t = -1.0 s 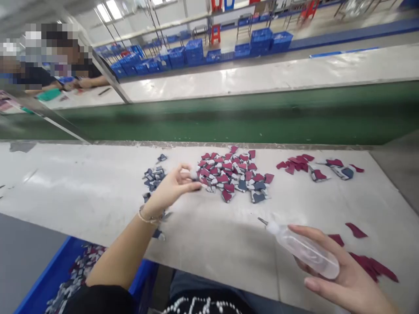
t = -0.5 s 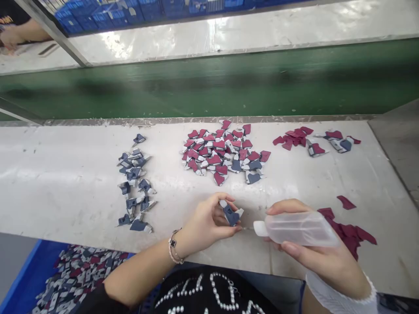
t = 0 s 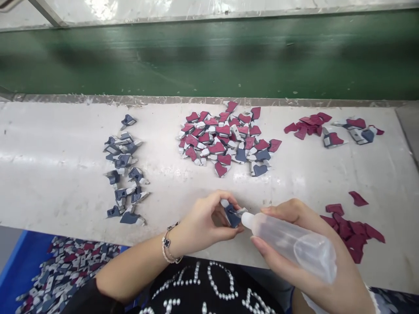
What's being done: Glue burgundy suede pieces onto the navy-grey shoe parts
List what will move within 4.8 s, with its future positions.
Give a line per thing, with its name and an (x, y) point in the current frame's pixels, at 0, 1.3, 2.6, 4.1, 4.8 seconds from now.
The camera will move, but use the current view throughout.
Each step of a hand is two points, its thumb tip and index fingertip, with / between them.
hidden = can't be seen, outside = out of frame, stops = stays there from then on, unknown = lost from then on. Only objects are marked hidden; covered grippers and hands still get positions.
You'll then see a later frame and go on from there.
translucent glue bottle: (291, 244) (279, 250) (292, 256) hidden (263, 200)
left hand: (246, 233)/(238, 209) (244, 237)/(238, 210) (243, 232)/(237, 208) (249, 259)/(233, 215) (240, 237)/(238, 214)
right hand: (253, 231)/(262, 225) (245, 233)/(262, 244) (256, 238)/(271, 243) unknown

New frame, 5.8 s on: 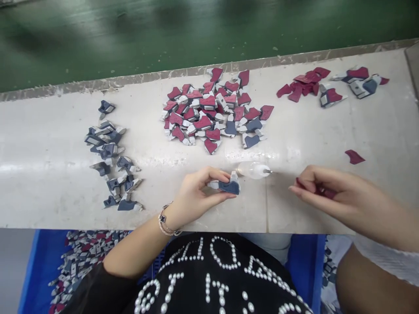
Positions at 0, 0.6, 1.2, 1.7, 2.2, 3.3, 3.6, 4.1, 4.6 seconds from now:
navy-grey shoe part: (228, 185) (226, 192) (230, 198) (233, 200) (236, 210) (239, 209) (237, 201) (233, 209) (230, 209)
burgundy suede piece: (301, 184) (247, 215) (235, 203) (236, 206) (239, 216) (240, 215) (238, 207) hidden hidden
left hand: (235, 198)/(227, 184) (235, 202)/(225, 190) (242, 210)/(233, 200) (245, 218)/(236, 204) (248, 232)/(235, 214) (247, 230)/(234, 212) (241, 217)/(236, 202) (243, 217)/(229, 212) (237, 218)/(229, 213)
right hand: (288, 185)/(316, 196) (249, 217)/(240, 220) (243, 194)/(248, 208) (243, 197)/(255, 211) (244, 206)/(240, 215) (246, 212)/(246, 219) (245, 205)/(240, 209) (254, 213)/(239, 221) (244, 212)/(232, 220)

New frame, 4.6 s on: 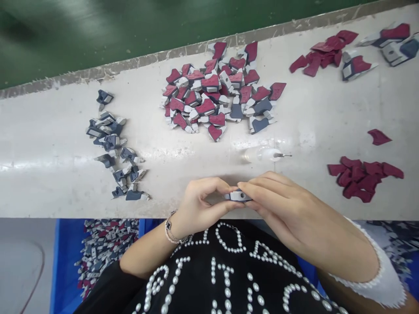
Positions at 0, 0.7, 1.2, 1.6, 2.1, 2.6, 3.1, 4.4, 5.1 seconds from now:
translucent glue bottle: (261, 154) (261, 154) (261, 154) (261, 154) (279, 148) (303, 159) (359, 184) (316, 200) (304, 210)
navy-grey shoe part: (238, 195) (229, 196) (204, 158) (179, 121) hidden hidden hidden hidden hidden
navy-grey shoe part: (104, 98) (104, 98) (104, 98) (104, 98) (106, 103) (144, 104) (217, 164) (232, 183) (232, 184)
right hand: (254, 199)/(241, 207) (222, 204)/(222, 189) (219, 217)/(223, 208) unknown

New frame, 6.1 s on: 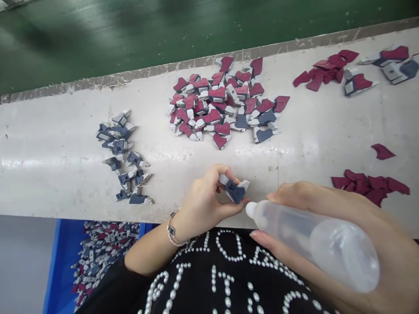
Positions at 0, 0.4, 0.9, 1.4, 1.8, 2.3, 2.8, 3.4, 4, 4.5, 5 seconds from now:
translucent glue bottle: (314, 240) (325, 230) (313, 226) (355, 176) (275, 162) (271, 163) stops
navy-grey shoe part: (235, 189) (237, 194) (238, 197) (228, 199) (227, 194) (232, 193) (241, 192) (241, 188) (244, 192) stops
burgundy suede piece: (382, 152) (382, 152) (382, 152) (382, 152) (382, 152) (396, 150) (388, 157) (281, 208) (251, 204) (250, 197) (247, 197)
left hand: (249, 201)/(234, 180) (251, 207)/(235, 185) (255, 213)/(240, 189) (247, 223)/(227, 188) (248, 219)/(225, 185) (246, 213)/(228, 190) (248, 202)/(239, 190) (250, 202)/(238, 187) (250, 204)/(242, 194) (252, 203)/(244, 196) (256, 211)/(243, 197)
right hand: (258, 231)/(300, 241) (260, 219)/(281, 214) (255, 221)/(269, 211) (334, 184)/(330, 161) (264, 169)/(263, 152) (376, 144)/(381, 153) (376, 151)/(391, 164) (286, 224)/(281, 213) (255, 205)/(253, 204) (255, 194)/(261, 201) (254, 190)/(258, 202)

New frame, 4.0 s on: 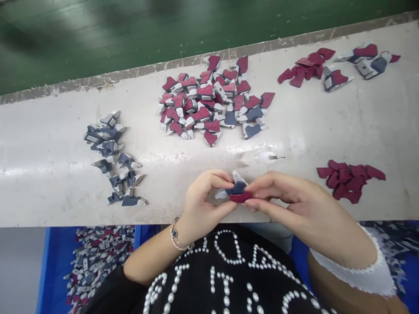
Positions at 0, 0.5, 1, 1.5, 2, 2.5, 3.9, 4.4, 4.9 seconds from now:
navy-grey shoe part: (234, 187) (234, 188) (233, 188) (238, 199) (242, 204) (245, 208) (248, 212) (247, 207) (240, 198)
burgundy suede piece: (241, 197) (239, 191) (237, 191) (243, 203) (244, 213) (248, 217) (246, 221) (244, 216) (238, 206)
left hand: (241, 198)/(233, 189) (243, 197)/(235, 190) (246, 203)/(233, 191) (252, 219)/(237, 202) (255, 226)/(239, 213) (257, 236)/(241, 218) (252, 239)/(242, 222) (253, 234)/(241, 216) (239, 206)/(231, 190)
right hand: (244, 198)/(243, 197) (244, 187)/(251, 194) (243, 183)/(248, 195) (246, 188)/(239, 200) (244, 199)/(255, 215) (252, 205)/(245, 215) (252, 216)/(247, 219) (247, 212)/(245, 217) (244, 205)/(228, 191)

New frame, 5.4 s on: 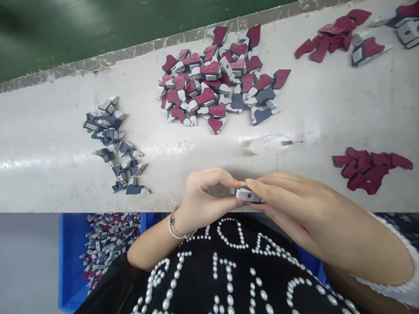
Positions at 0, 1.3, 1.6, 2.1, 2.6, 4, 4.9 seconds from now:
navy-grey shoe part: (247, 194) (251, 214) (249, 216) (241, 203) (244, 211) (245, 215) (246, 214)
left hand: (257, 205)/(244, 193) (250, 216)/(248, 208) (245, 219)/(246, 214) (235, 205)/(241, 203) (249, 224)/(239, 216) (253, 231)/(240, 222) (254, 232)/(243, 222)
right hand: (261, 197)/(248, 204) (254, 220)/(247, 222) (256, 219)/(265, 240) (246, 205)/(250, 217) (259, 218)/(248, 214) (260, 221)/(256, 228) (260, 222)/(249, 220)

